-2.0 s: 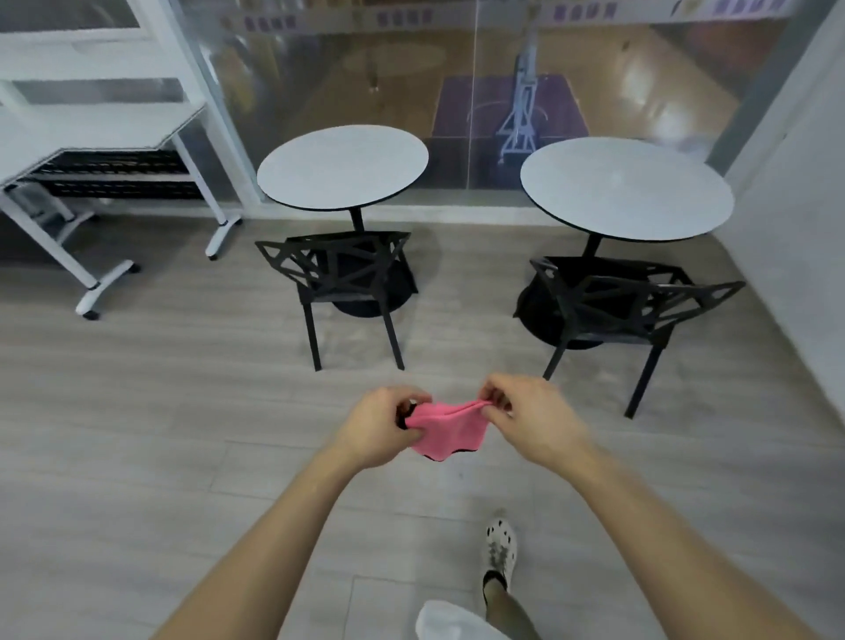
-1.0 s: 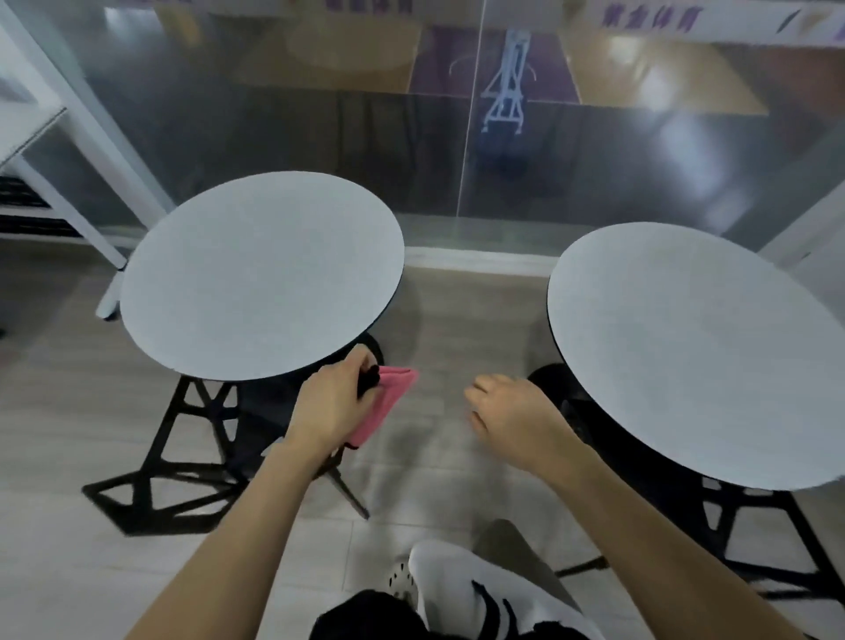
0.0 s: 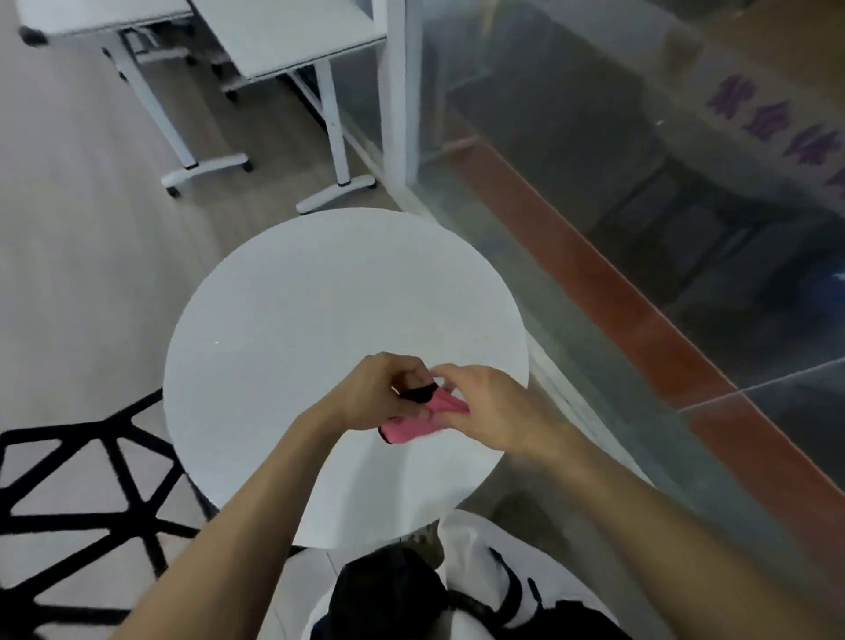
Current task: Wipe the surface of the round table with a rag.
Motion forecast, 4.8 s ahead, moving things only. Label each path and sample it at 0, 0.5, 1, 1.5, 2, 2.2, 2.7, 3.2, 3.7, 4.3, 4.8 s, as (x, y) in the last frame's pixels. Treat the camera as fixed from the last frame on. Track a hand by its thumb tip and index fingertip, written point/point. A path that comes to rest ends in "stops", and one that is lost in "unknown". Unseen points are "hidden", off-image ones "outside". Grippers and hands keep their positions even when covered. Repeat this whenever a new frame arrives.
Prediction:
pink rag with black trim: (420, 414) (434, 345) (474, 343) (487, 372) (469, 437) (508, 355) (490, 347) (452, 318) (442, 320) (400, 320) (372, 379)
left hand: (418, 416)/(424, 396) (403, 379)/(398, 378) (505, 470)/(490, 478) (458, 507)/(410, 502) (443, 538)/(405, 498) (453, 544)/(417, 503) (454, 533)/(421, 504) (449, 419)/(398, 421) (458, 397)/(397, 391) (474, 457)/(407, 496) (472, 461)/(412, 501)
right hand: (434, 416)/(431, 378) (428, 336)/(449, 332) (468, 344)/(448, 334) (477, 402)/(446, 376) (459, 470)/(427, 441) (488, 369)/(481, 334) (479, 371)/(452, 344) (453, 338)/(419, 326) (445, 340)/(417, 336) (402, 343)/(367, 331) (388, 403)/(349, 415)

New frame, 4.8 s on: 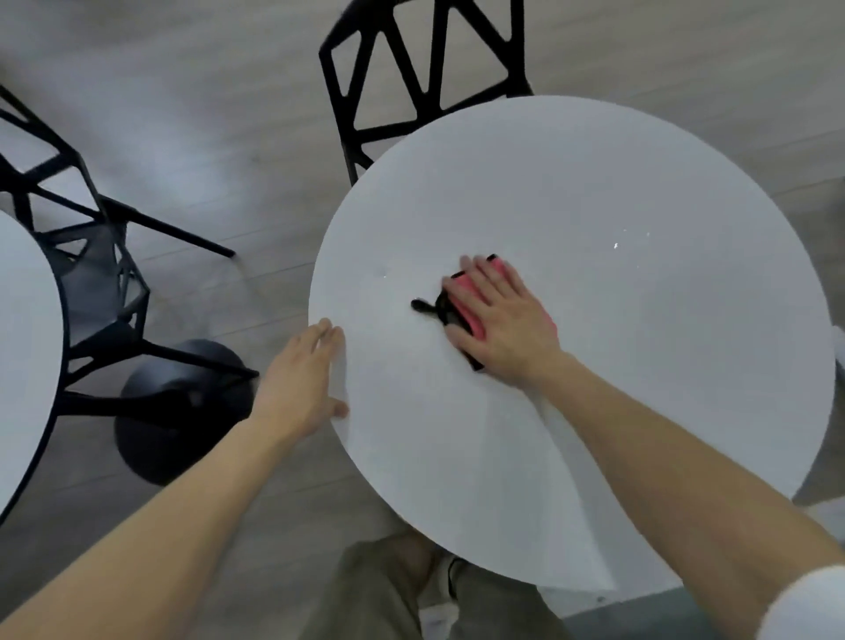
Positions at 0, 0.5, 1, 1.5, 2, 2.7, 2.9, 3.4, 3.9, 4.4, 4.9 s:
pink rag with black trim: (490, 309) (491, 243) (442, 204) (401, 216) (367, 246) (461, 156) (490, 146) (434, 195) (462, 359) (546, 399) (674, 387)
left hand: (352, 406)/(335, 318) (358, 404)/(334, 314) (351, 411)/(303, 324) (353, 408)/(303, 325) (352, 411)/(312, 356) (389, 308)/(350, 232) (387, 312)/(347, 236) (394, 305)/(351, 231) (371, 331)/(345, 250) (407, 356)/(457, 294) (503, 359)/(516, 278)
right hand: (452, 320)/(451, 271) (454, 250)/(466, 205) (402, 212)/(410, 173) (364, 218)/(376, 179) (333, 260)/(329, 221) (432, 166)/(428, 133) (457, 139)/(473, 107) (399, 192)/(412, 158) (436, 331)/(485, 313) (511, 365)/(569, 355) (647, 352)/(707, 339)

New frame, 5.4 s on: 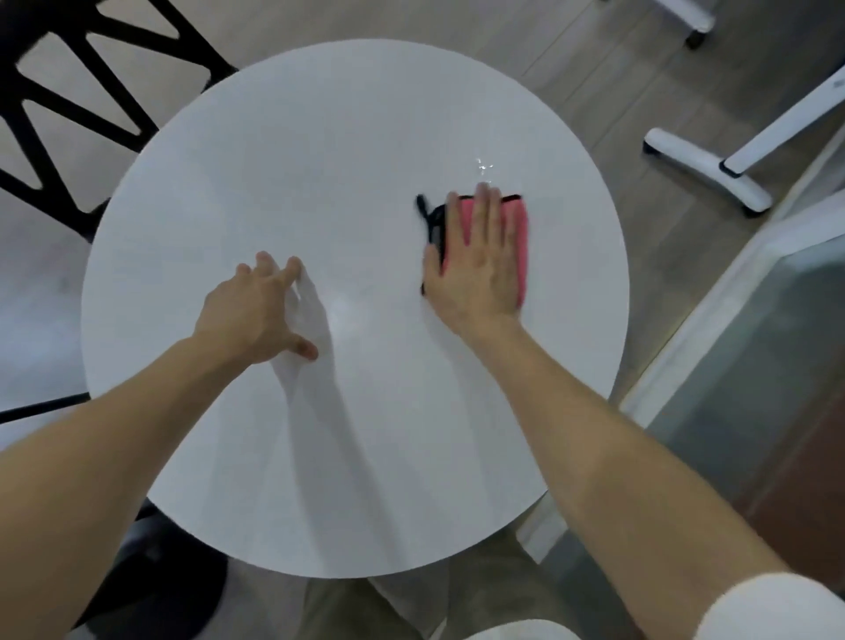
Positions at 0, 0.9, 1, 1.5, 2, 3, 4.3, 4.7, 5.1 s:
pink rag with black trim: (477, 249) (489, 221) (434, 236) (387, 236) (282, 225) (229, 189) (168, 167) (197, 145) (350, 76)
left hand: (329, 363)/(300, 268) (265, 324)/(256, 257) (246, 323)/(226, 242) (248, 322)/(219, 249) (244, 319)/(209, 238) (160, 235)/(135, 206) (151, 236)/(120, 209) (148, 237)/(123, 211) (146, 232)/(133, 211)
right hand: (434, 242)/(463, 195) (449, 209)/(484, 166) (389, 221)/(432, 180) (344, 223)/(385, 182) (243, 231)/(262, 181) (218, 210)/(194, 170) (150, 180)/(135, 150) (138, 155)/(160, 121) (291, 61)/(333, 30)

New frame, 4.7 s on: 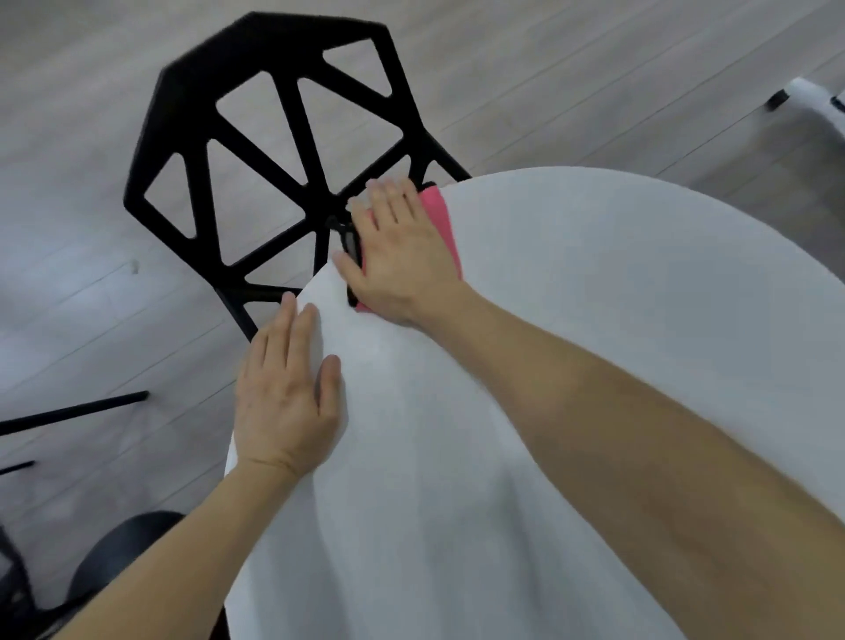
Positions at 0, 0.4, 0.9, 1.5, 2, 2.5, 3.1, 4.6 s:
pink rag with black trim: (401, 245) (616, 214) (770, 276) (813, 327) outside outside outside outside
left hand: (325, 356)/(299, 310) (329, 355)/(309, 312) (574, 317)/(566, 270) (565, 326)/(557, 285) (567, 322)/(558, 284) (572, 322)/(562, 283) (642, 420)/(648, 381) (714, 533)/(697, 463)
right hand: (338, 251)/(363, 205) (554, 183)/(603, 151) (718, 232)/(771, 200) (769, 273)/(829, 252) (831, 374)/outside (836, 416)/outside (823, 508)/outside (830, 472)/outside

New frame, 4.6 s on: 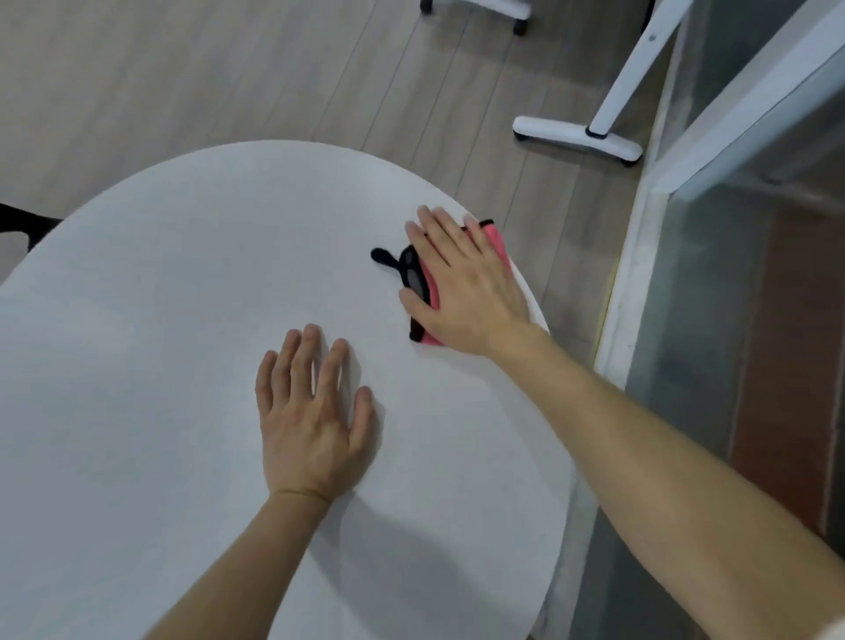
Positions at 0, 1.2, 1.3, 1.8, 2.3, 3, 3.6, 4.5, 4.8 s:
pink rag with black trim: (458, 281) (490, 397) (488, 333) (510, 401) (480, 566) (455, 551) (398, 452) (353, 276) (253, 437)
left hand: (359, 383)/(332, 342) (387, 466)/(376, 417) (386, 466)/(374, 416) (386, 464)/(370, 415) (380, 457)/(376, 422) (190, 617)/(195, 592) (184, 628)/(195, 594) (117, 444)/(104, 420) (120, 448)/(107, 421)
right hand: (408, 286)/(419, 222) (434, 401)/(477, 338) (434, 337)/(472, 277) (453, 415)/(476, 350) (419, 597)/(436, 514) (395, 569)/(418, 486) (338, 470)/(370, 396) (304, 298)/(325, 236) (252, 473)/(206, 429)

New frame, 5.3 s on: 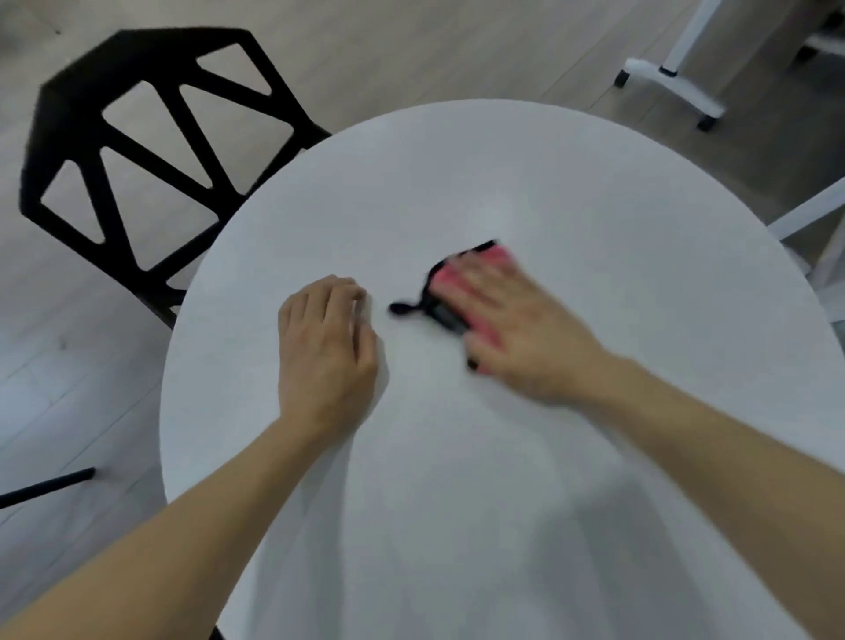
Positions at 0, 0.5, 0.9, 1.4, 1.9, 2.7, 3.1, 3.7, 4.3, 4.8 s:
pink rag with black trim: (483, 300) (395, 308) (292, 267) (300, 252) (330, 265) (396, 301) (223, 380) (214, 365) (302, 209) (255, 596)
left hand: (355, 321)/(361, 303) (231, 295)/(244, 285) (231, 302)/(237, 294) (235, 305)/(235, 299) (236, 309)/(238, 302) (254, 217)/(297, 189) (258, 215)/(297, 194) (262, 207)/(294, 198) (203, 156)/(170, 143) (190, 375)/(244, 369)
right hand: (466, 332)/(442, 280) (376, 342)/(350, 288) (271, 304)/(254, 252) (275, 283)/(261, 233) (298, 288)/(296, 234) (369, 270)/(431, 267) (214, 346)/(273, 343) (211, 322)/(268, 336) (278, 173)/(335, 184) (261, 528)/(323, 594)

